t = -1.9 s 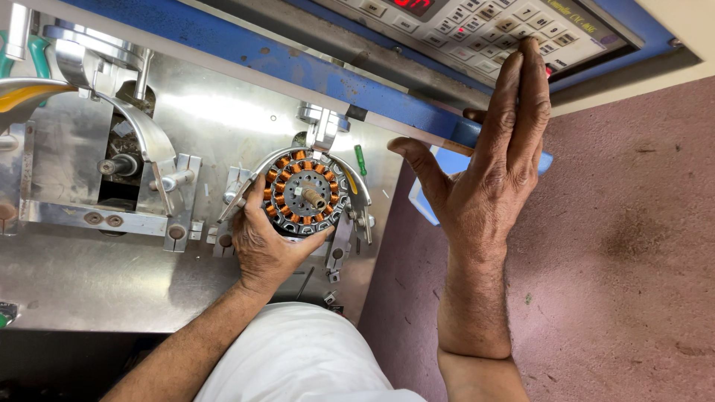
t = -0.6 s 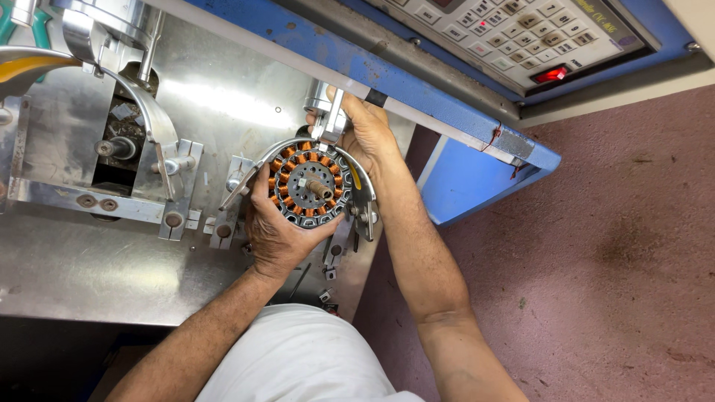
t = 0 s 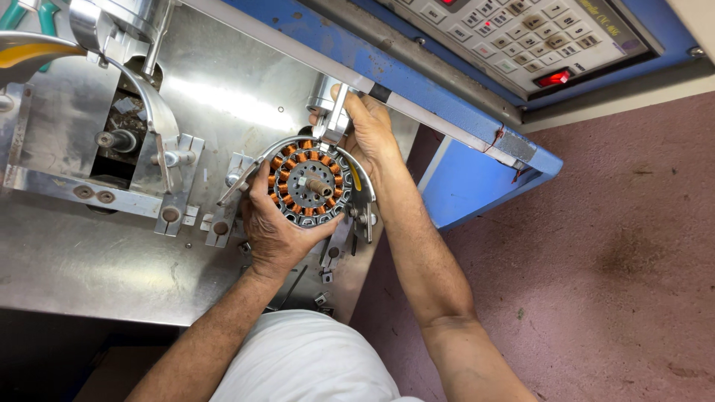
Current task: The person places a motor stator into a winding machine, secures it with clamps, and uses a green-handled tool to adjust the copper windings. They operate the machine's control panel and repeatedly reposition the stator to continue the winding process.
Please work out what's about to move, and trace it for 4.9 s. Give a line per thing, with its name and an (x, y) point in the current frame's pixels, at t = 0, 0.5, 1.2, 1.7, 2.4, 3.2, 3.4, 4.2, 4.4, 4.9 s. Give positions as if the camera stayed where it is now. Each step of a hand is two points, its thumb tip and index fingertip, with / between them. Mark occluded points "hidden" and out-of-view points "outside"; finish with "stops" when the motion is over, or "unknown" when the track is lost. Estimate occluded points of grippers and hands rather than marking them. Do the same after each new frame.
left hand: (339, 219)/(267, 167) (340, 219)/(270, 165) (305, 251)/(265, 180) (282, 250)/(278, 240) (294, 99)/(306, 122) (295, 119)/(296, 139) (301, 121)/(309, 139) (310, 166)/(295, 154) (332, 157)/(301, 136) (334, 136)/(305, 138)
right hand: (338, 89)/(333, 96) (339, 90)/(327, 96) (387, 229)/(396, 200) (319, 319)/(321, 301) (322, 313)/(325, 297) (322, 312)/(322, 295) (323, 313)/(321, 294) (314, 312)/(333, 295) stops

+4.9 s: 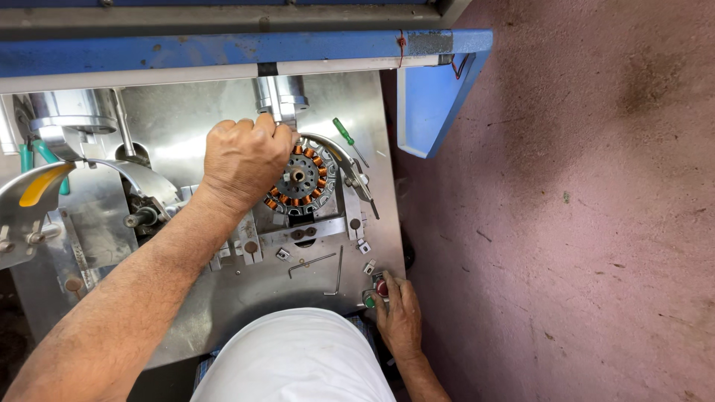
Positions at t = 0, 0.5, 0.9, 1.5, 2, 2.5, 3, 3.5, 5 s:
left hand: (292, 130)/(269, 145) (285, 144)/(269, 153) (275, 153)/(297, 132) (260, 180)/(271, 159) (250, 238)/(261, 224) (259, 260)/(269, 240) (260, 272)/(270, 249) (266, 269)/(273, 246) (300, 258)/(270, 221)

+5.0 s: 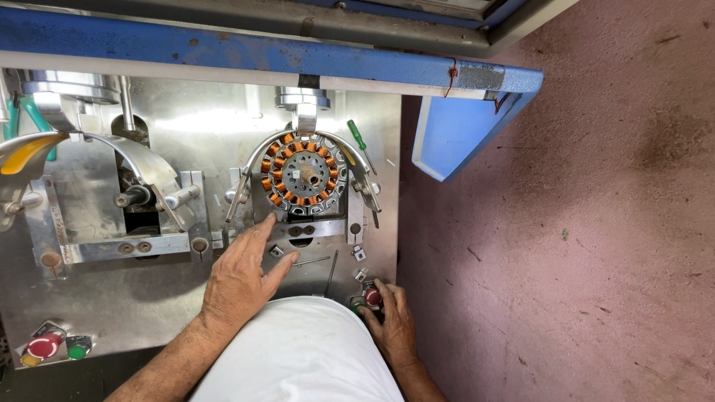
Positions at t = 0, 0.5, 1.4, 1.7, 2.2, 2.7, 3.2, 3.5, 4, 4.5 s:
left hand: (294, 258)/(268, 216) (343, 211)/(263, 167) (329, 216)/(258, 168) (317, 237)/(264, 190) (305, 253)/(285, 227) (299, 258)/(284, 235) (291, 262)/(281, 243) (290, 269)/(281, 252) (287, 269)/(281, 253) (277, 269)/(271, 256)

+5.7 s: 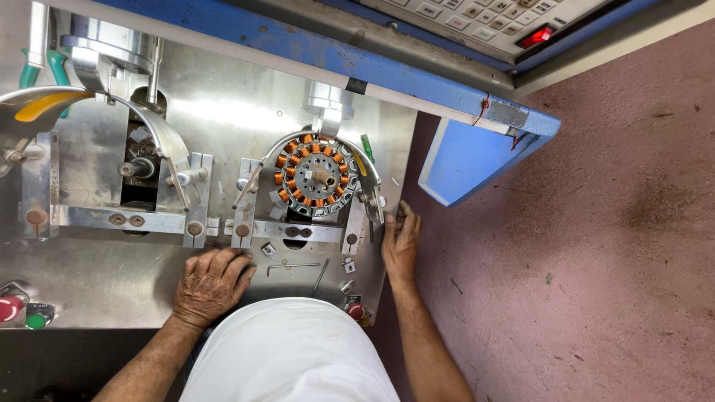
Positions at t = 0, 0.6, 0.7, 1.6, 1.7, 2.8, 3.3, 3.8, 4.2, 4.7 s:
right hand: (391, 215)/(402, 203) (394, 200)/(399, 195) stops

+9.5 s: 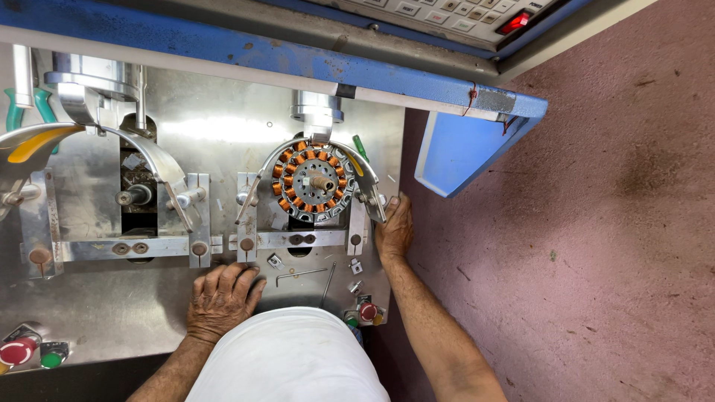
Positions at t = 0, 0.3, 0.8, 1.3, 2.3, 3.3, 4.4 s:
left hand: (261, 288)/(253, 270) (260, 288)/(253, 270) (263, 290)/(251, 281) (269, 211)/(250, 196) (280, 161)/(254, 174) (268, 164)/(238, 153) (312, 244)/(270, 197)
right hand: (394, 198)/(398, 194) (394, 198)/(399, 194) (395, 198)/(401, 190) (385, 201)/(388, 191) (371, 162)/(369, 159) (394, 170)/(392, 157) (389, 166)/(378, 153)

